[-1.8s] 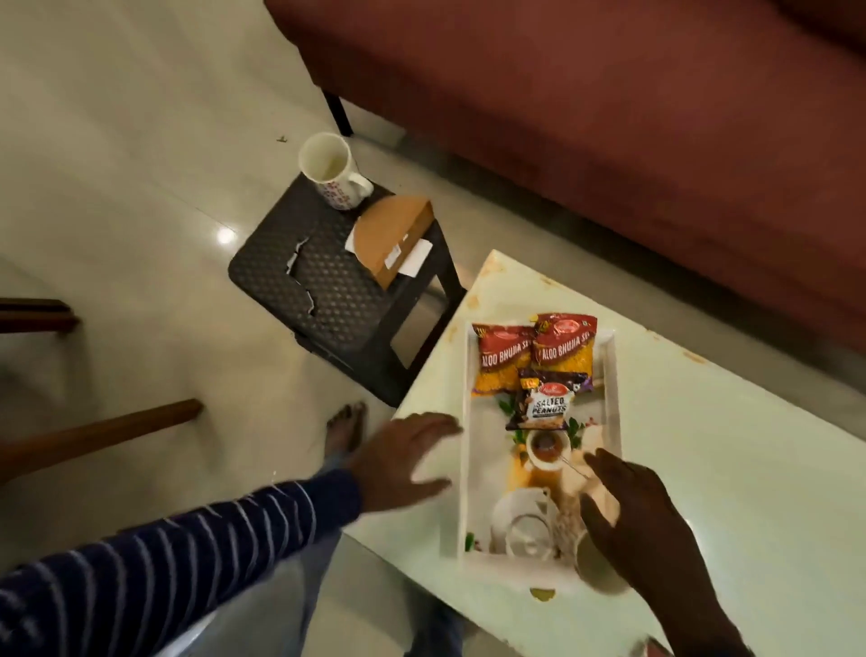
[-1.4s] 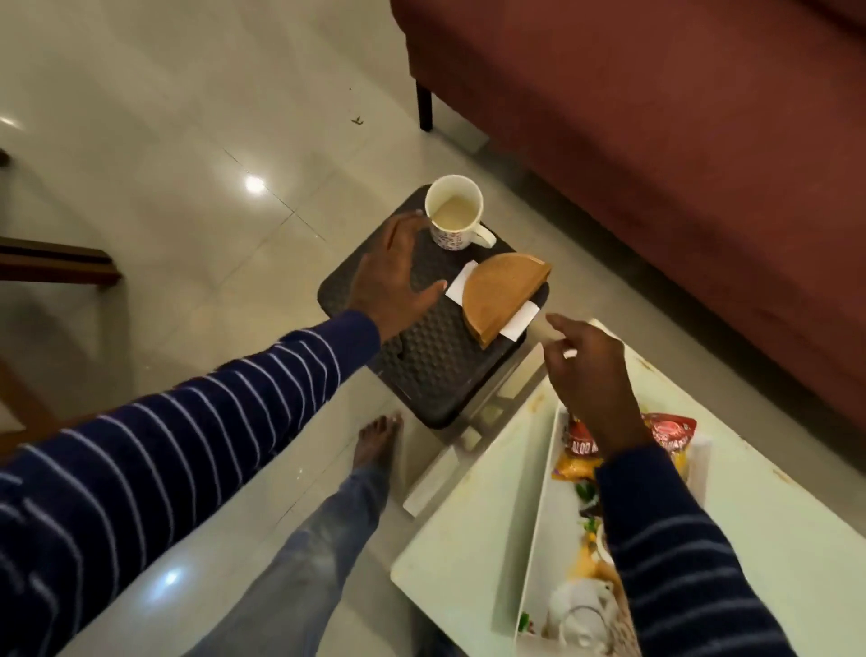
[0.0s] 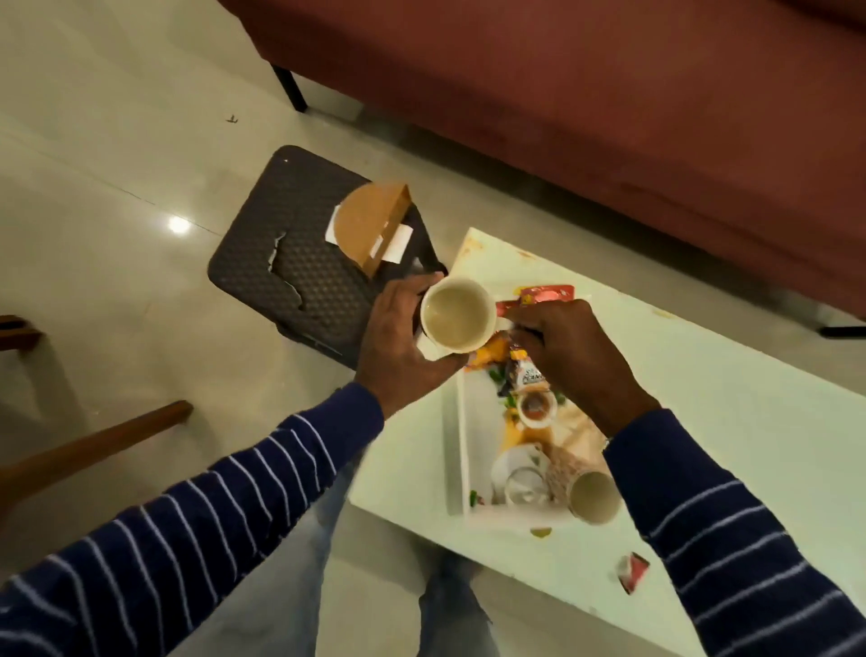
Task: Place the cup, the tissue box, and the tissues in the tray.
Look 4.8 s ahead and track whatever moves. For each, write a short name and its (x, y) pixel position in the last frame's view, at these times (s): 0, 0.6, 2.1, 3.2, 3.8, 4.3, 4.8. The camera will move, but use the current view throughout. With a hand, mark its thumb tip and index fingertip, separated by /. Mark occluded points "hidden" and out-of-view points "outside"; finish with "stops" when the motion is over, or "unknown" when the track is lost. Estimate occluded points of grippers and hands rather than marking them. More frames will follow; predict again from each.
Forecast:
white mug with red floral pattern: (457, 316) (511, 485) (502, 492) stops
brown semicircular tissue holder: (371, 225) (371, 225) (371, 225) (352, 210) (324, 189) (494, 340) (557, 436)
left hand: (478, 356)/(439, 283) (554, 543)/(518, 474) (481, 511)/(427, 430) (354, 244)/(347, 259) (336, 249)/(307, 236) (474, 374)/(464, 328) (518, 454)/(509, 416)
right hand: (511, 330)/(501, 327) (570, 505)/(558, 494) (548, 480)/(546, 442) (381, 186)/(396, 175) (381, 179)/(388, 176) (552, 380)/(570, 346) (585, 446)/(580, 408)

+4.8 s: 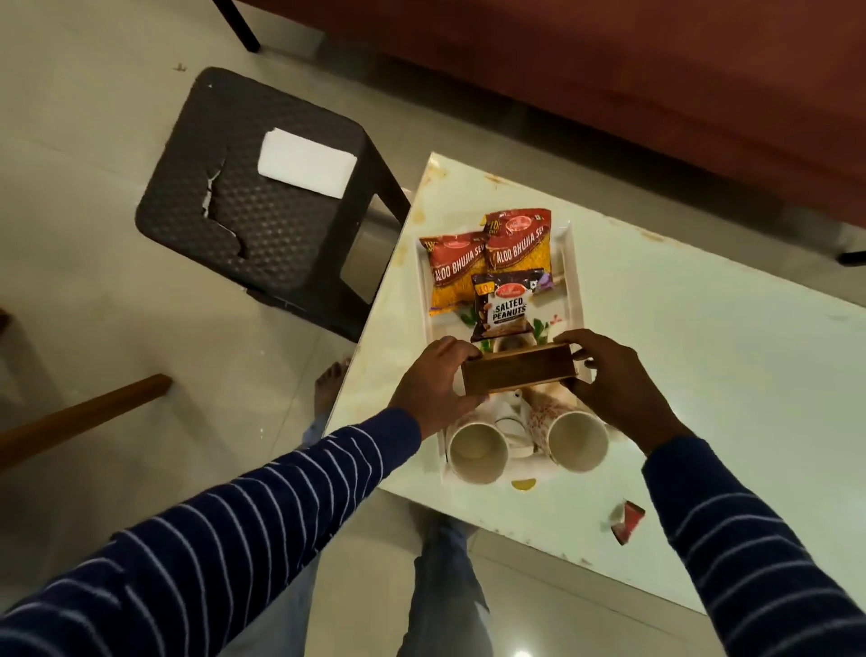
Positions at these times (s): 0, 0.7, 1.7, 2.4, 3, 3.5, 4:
brown semicircular tissue holder: (518, 368) (512, 366) (500, 372) stops
white tissues: (307, 163) (307, 163) (307, 163) (282, 150) (295, 194) (338, 196) (479, 290)
left hand: (488, 398)/(477, 357) (479, 394)/(475, 352) (282, 187)/(272, 184) (266, 136)/(269, 166) (273, 196)/(267, 179) (308, 170)/(324, 175) (452, 259)/(465, 247)
right hand: (564, 385)/(558, 344) (554, 386)/(550, 344) (325, 164)/(338, 136) (302, 194)/(290, 182) (309, 157)/(353, 142) (356, 192)/(361, 187) (452, 311)/(474, 270)

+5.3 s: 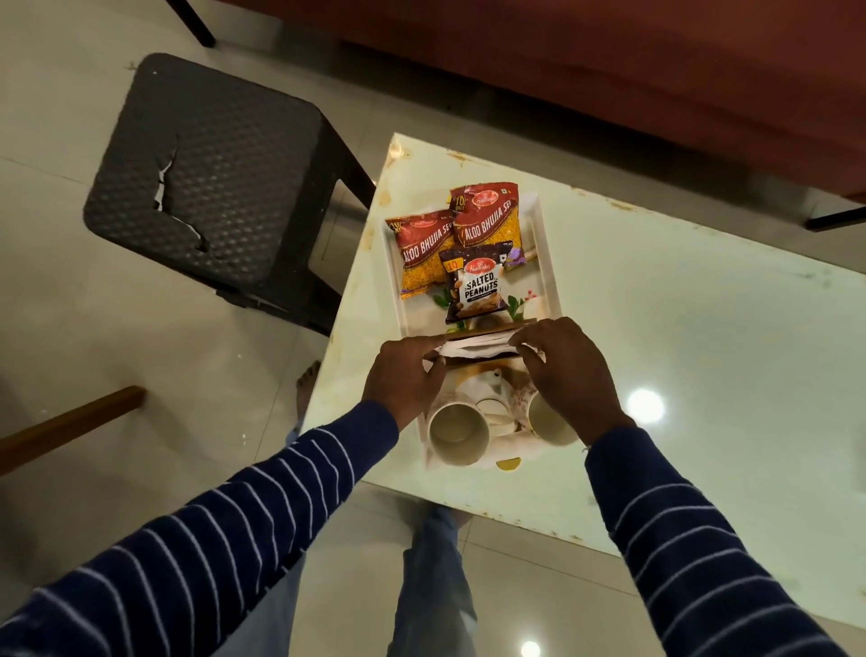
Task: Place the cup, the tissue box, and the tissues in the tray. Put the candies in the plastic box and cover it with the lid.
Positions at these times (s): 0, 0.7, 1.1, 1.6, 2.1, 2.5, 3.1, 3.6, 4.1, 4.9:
white mug with red floral pattern: (544, 415) (544, 415) (544, 415) (544, 415) (537, 439) (554, 430) (586, 400) (589, 402) (603, 407) (631, 415)
white mug with red floral pattern: (457, 429) (457, 429) (457, 429) (457, 429) (451, 397) (519, 332) (593, 301) (601, 303) (615, 308) (651, 321)
brown semicircular tissue holder: (480, 362) (480, 362) (480, 362) (480, 362) (527, 359) (589, 371) (633, 377) (630, 379) (641, 382) (685, 392)
white tissues: (478, 347) (484, 346) (484, 346) (484, 346) (523, 348) (612, 357) (666, 363) (666, 367) (677, 371) (705, 379)
white printed rectangular tray: (476, 322) (476, 322) (476, 322) (476, 322) (531, 325) (617, 357) (661, 372) (657, 375) (665, 378) (686, 381)
left hand: (437, 358)/(442, 334) (445, 499)/(441, 490) (469, 479)/(475, 474) (488, 456)/(499, 455) (453, 433)/(465, 434) (488, 363)/(493, 377) (549, 320)/(546, 325) (555, 318)/(553, 315) (558, 323)/(547, 311) (576, 408)/(586, 393)
right hand: (526, 347)/(517, 340) (567, 252)/(558, 231) (480, 188)/(484, 184) (445, 180)/(454, 196) (597, 200)/(604, 228) (779, 314)/(754, 330) (835, 403)/(803, 404) (825, 414)/(796, 415) (844, 425)/(824, 425) (844, 476)/(808, 470)

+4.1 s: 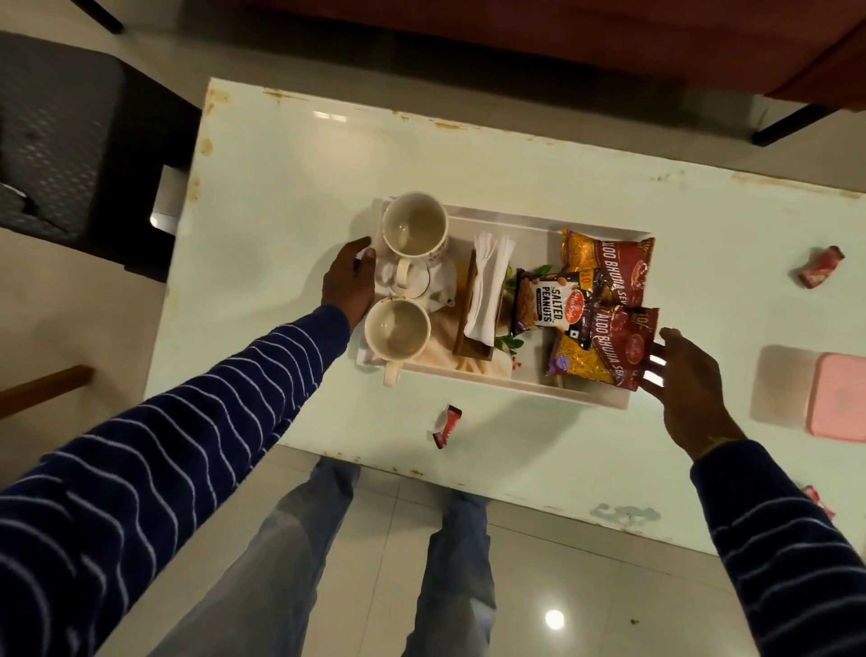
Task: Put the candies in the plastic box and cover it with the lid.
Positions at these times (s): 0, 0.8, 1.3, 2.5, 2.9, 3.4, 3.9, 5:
white mug with red floral pattern: (398, 331) (408, 331) (422, 317) (423, 328) stops
white mug with red floral pattern: (415, 228) (428, 234) (452, 218) (447, 230) stops
brown semicircular tissue holder: (468, 307) (499, 312) (516, 306) (521, 314) stops
white tissues: (487, 289) (494, 290) (515, 283) (515, 293) stops
white printed rectangular tray: (503, 303) (514, 303) (526, 300) (523, 307) stops
clear plastic box: (798, 392) (798, 392) (798, 392) (798, 392) (798, 392) (798, 392) (788, 431) (714, 440)
pink plastic lid: (839, 397) (839, 397) (839, 397) (839, 397) (839, 397) (839, 397) (835, 433) (826, 439)
left hand: (368, 251)/(370, 243) (387, 337)/(392, 320) (391, 325)/(394, 297) (391, 381)/(378, 376) (558, 461)/(504, 437) (797, 499)/(767, 422) (850, 495)/(814, 384) (749, 508)/(718, 382)
right hand: (668, 332)/(650, 334) (659, 386)/(628, 384) (652, 388)/(627, 395) (771, 466)/(781, 449) (864, 469)/outside (806, 427)/outside (838, 489)/outside (843, 468)/(834, 450)

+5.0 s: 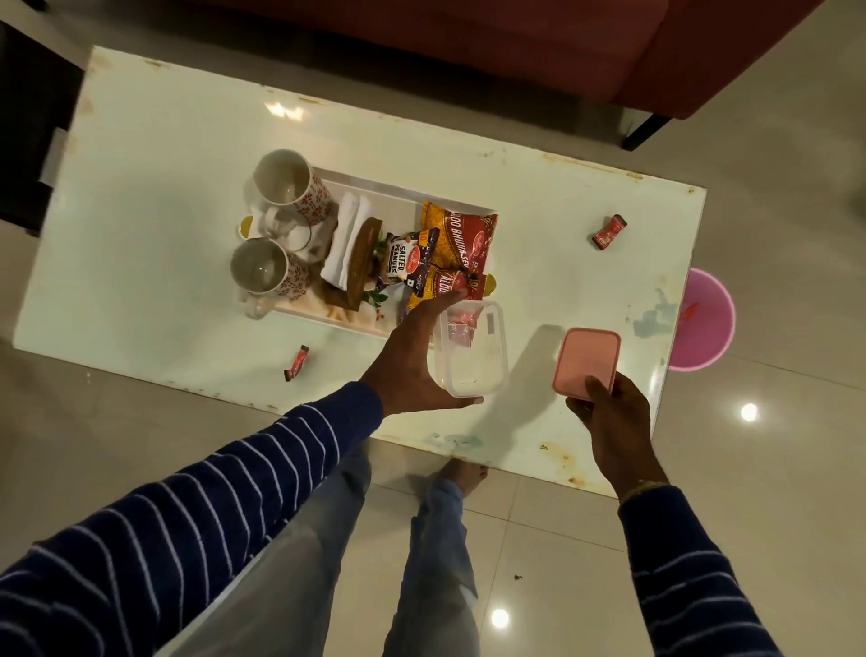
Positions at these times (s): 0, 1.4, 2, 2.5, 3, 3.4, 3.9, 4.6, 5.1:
clear plastic box: (471, 348) (530, 348) (518, 338) (518, 338) (518, 338) (518, 338) (518, 338) (523, 341) (547, 351)
pink plastic lid: (587, 363) (579, 356) (579, 356) (579, 356) (579, 356) (579, 356) (579, 356) (567, 355) (582, 346)
red wrapped candy: (296, 362) (296, 362) (296, 362) (296, 362) (329, 364) (488, 340) (516, 338) (518, 341) (541, 345)
red wrapped candy: hidden (607, 424) (526, 345) (523, 334) (523, 334) (523, 334) hidden hidden hidden
red wrapped candy: (608, 232) (608, 232) (608, 232) (608, 232) (594, 260) (576, 302) (533, 337) (529, 345) (552, 336)
left hand: (482, 396)/(463, 296) (535, 390)/(519, 310) (517, 385)/(496, 307) (341, 372)/(298, 348) (331, 366)/(332, 354) (492, 344)/(486, 325) (517, 358)/(510, 319) (520, 383)/(509, 306) (542, 394)/(535, 312)
right hand: (591, 382)/(589, 370) (612, 437)/(613, 431) (529, 359)/(537, 348) (591, 289)/(597, 261) (596, 263)/(588, 254) (564, 304)/(566, 295) (538, 357)/(543, 332) (561, 367)/(595, 349) (558, 350)/(567, 348)

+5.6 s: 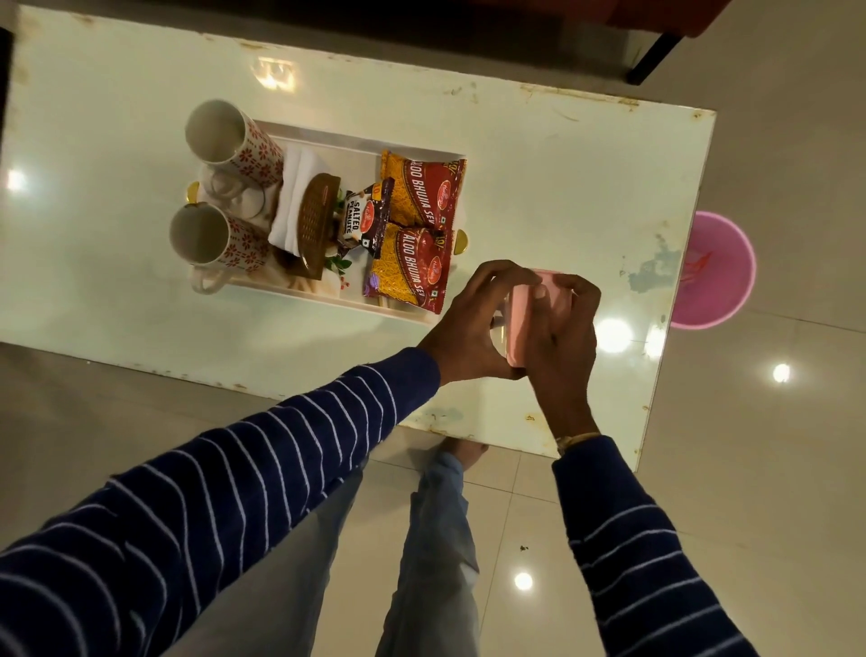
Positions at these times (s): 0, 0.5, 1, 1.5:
clear plastic box: (505, 322) (519, 320) (506, 301) (499, 296)
pink plastic lid: (536, 317) (543, 317) (519, 297) (509, 292)
left hand: (536, 372)/(530, 281) (525, 300)/(512, 270) (498, 274)/(493, 257) (483, 279)/(485, 277)
right hand: (543, 291)/(563, 280) (586, 280)/(555, 280) (549, 278)/(547, 267) (533, 292)/(535, 272)

